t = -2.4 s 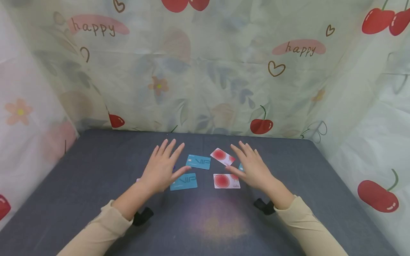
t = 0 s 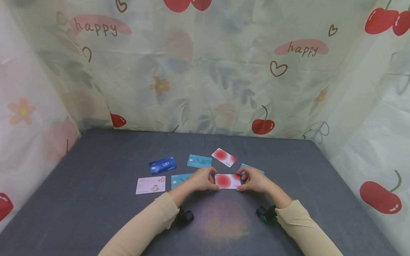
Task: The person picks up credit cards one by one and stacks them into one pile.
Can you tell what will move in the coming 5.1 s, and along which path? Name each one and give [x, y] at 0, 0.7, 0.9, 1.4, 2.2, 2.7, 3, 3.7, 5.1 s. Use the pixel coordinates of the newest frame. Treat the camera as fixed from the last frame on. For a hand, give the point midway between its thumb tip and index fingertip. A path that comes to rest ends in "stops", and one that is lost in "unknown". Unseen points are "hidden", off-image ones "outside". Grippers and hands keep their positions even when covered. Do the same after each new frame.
pink card with red circles: [227, 181] [227, 181] [228, 181] [228, 181] [228, 181] [227, 178] [227, 175] [226, 171] [213, 175]
left hand: [218, 178] [217, 179] [217, 179] [217, 179] [218, 179] [217, 177] [217, 174] [215, 168] [203, 173]
right hand: [236, 179] [236, 180] [237, 180] [237, 180] [237, 179] [236, 176] [236, 174] [234, 170] [223, 175]

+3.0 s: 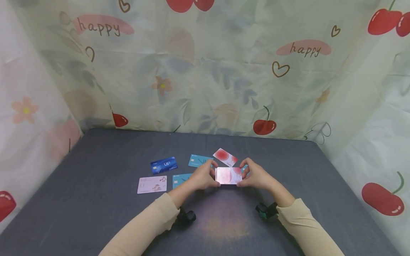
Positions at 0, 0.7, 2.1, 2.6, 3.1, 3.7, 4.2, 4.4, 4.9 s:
pink card with red circles: [228, 176] [227, 171] [215, 175] [209, 179] [206, 182] [203, 187] [202, 192] [202, 194] [202, 196]
left hand: [218, 175] [217, 168] [205, 173] [199, 176] [195, 179] [192, 184] [192, 190] [192, 192] [192, 195]
right hand: [238, 174] [235, 171] [224, 175] [219, 179] [215, 181] [212, 186] [212, 190] [212, 192] [211, 194]

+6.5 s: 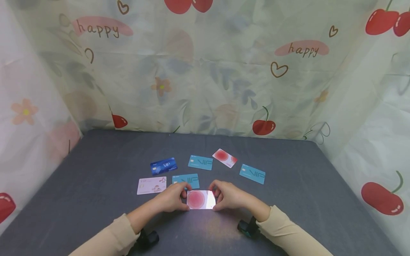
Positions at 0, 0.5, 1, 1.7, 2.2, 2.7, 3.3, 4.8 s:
left hand: [192, 197] [192, 197] [192, 197] [191, 195] [187, 189] [176, 179] [173, 178] [175, 181]

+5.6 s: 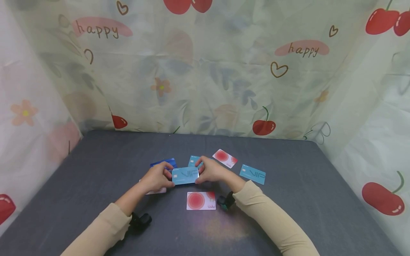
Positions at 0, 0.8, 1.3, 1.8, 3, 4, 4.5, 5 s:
teal VIP card: [186, 176] [188, 169] [191, 168] [193, 168] [198, 172] [200, 178] [200, 182] [201, 186]
left hand: [175, 175] [177, 169] [179, 167] [181, 166] [186, 170] [188, 176] [188, 180] [189, 183]
right hand: [196, 172] [200, 167] [202, 166] [204, 166] [210, 170] [212, 175] [211, 180] [212, 183]

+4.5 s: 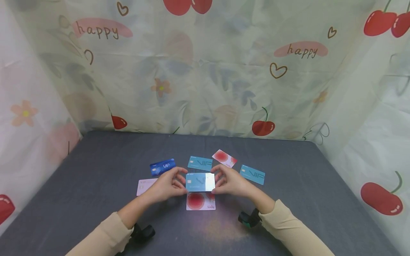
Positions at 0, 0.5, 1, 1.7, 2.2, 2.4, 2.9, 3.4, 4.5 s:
teal VIP card: [200, 182] [200, 186] [200, 189] [201, 192] [201, 194] [201, 195] [201, 197] stops
left hand: [188, 180] [189, 184] [189, 186] [190, 190] [190, 192] [190, 193] [190, 195] stops
right hand: [211, 180] [212, 184] [212, 187] [213, 190] [212, 192] [212, 193] [212, 195] stops

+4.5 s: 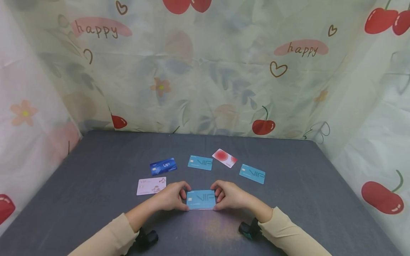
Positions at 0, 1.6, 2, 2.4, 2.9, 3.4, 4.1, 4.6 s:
right hand: [212, 196] [211, 197] [212, 197] [211, 197] [212, 196] [219, 190] [240, 178] [256, 172]

